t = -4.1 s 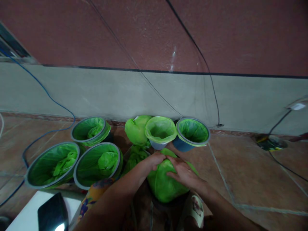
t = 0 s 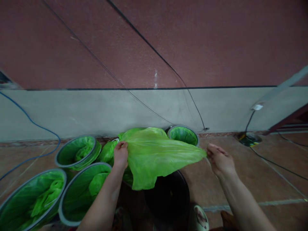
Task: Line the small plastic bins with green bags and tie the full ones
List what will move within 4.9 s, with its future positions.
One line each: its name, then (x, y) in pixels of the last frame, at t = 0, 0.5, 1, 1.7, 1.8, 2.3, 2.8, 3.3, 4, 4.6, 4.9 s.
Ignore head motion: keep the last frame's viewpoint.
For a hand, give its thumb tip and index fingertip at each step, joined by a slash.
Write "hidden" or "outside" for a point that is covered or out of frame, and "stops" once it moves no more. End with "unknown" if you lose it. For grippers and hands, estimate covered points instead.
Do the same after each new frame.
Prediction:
empty green bin liner: (156, 156) (163, 158) (160, 157) (159, 149) (162, 150) (173, 157) (170, 159) (185, 156) (187, 157) (169, 163) (164, 164)
left hand: (128, 143)/(127, 144) (140, 148)/(138, 147) unknown
right hand: (206, 144)/(208, 146) (151, 188)/(152, 168) (155, 180)/(153, 168) (176, 153)/(175, 155) (175, 154)/(174, 157) (191, 146)/(192, 146) (180, 152)/(179, 152) (215, 142)/(214, 140) (229, 144)/(238, 140) (184, 153)/(179, 152) (174, 160)/(174, 149)

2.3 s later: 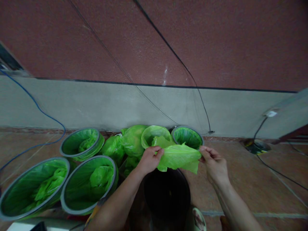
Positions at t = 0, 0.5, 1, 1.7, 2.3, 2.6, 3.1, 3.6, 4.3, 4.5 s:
empty green bin liner: (178, 157) (175, 158) (191, 157) (193, 159) (173, 163) (168, 163) (176, 160) (189, 160) (197, 164) (204, 167)
left hand: (164, 150)/(162, 159) (174, 160)/(172, 162) (159, 162)/(161, 158) (161, 153)/(160, 151) (166, 154)/(166, 155) (165, 152)/(168, 153) (148, 153)/(155, 149) (138, 149)/(142, 141) (171, 162)/(173, 158) (169, 163)/(171, 163)
right hand: (199, 148)/(199, 148) (186, 153)/(184, 152) (226, 146)/(225, 144) (241, 150)/(251, 146) (190, 154)/(184, 152) (179, 160)/(180, 149) (208, 154)/(203, 147) (225, 156)/(221, 150) (218, 156)/(214, 150) (229, 155)/(227, 149)

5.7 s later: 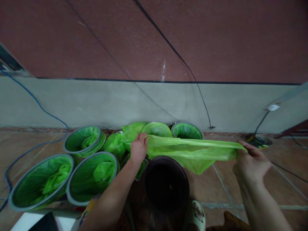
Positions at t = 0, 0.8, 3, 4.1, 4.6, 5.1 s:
empty green bin liner: (192, 151) (176, 155) (164, 181) (164, 178) (172, 175) (198, 230)
left hand: (147, 138)/(147, 136) (130, 139)/(133, 134) (125, 180)/(123, 171) (115, 196)/(119, 191) (89, 181)/(90, 170) (130, 182)/(130, 182)

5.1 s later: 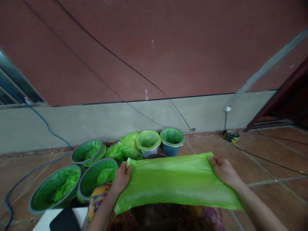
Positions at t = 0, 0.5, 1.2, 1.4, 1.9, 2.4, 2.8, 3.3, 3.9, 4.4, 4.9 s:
empty green bin liner: (171, 183) (185, 202) (189, 210) (191, 213) (192, 191) (190, 184) (188, 192) (200, 206) (199, 214) (191, 203) (223, 226)
left hand: (130, 166)/(130, 167) (144, 181)/(145, 180) (153, 195)/(147, 181) (152, 194)/(146, 179) (145, 176)/(146, 175) (140, 181)/(147, 172) (138, 177)/(139, 174) (148, 186)/(151, 184) (165, 207)/(165, 202) (238, 221)/(230, 196) outside/(214, 202)
right hand: (207, 158)/(208, 165) (222, 186)/(219, 189) (231, 208)/(226, 190) (238, 211)/(238, 193) (249, 207)/(240, 196) (237, 195)/(231, 178) (239, 193)/(236, 193) (256, 211)/(254, 213) (230, 217)/(225, 208) (232, 224)/(226, 217) outside

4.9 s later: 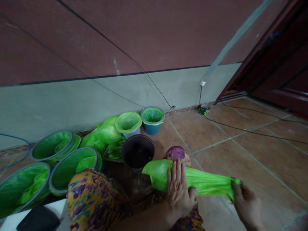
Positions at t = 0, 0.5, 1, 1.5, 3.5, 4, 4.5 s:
empty green bin liner: (190, 180) (207, 179) (154, 154) (131, 154) (149, 151) (143, 149) (140, 152)
left hand: (194, 190)/(184, 165) (174, 176)/(167, 161) (137, 162)/(136, 157) unknown
right hand: (232, 182)/(229, 183) (252, 180)/(250, 183) (176, 141)/(174, 138) (138, 152)/(137, 147) unknown

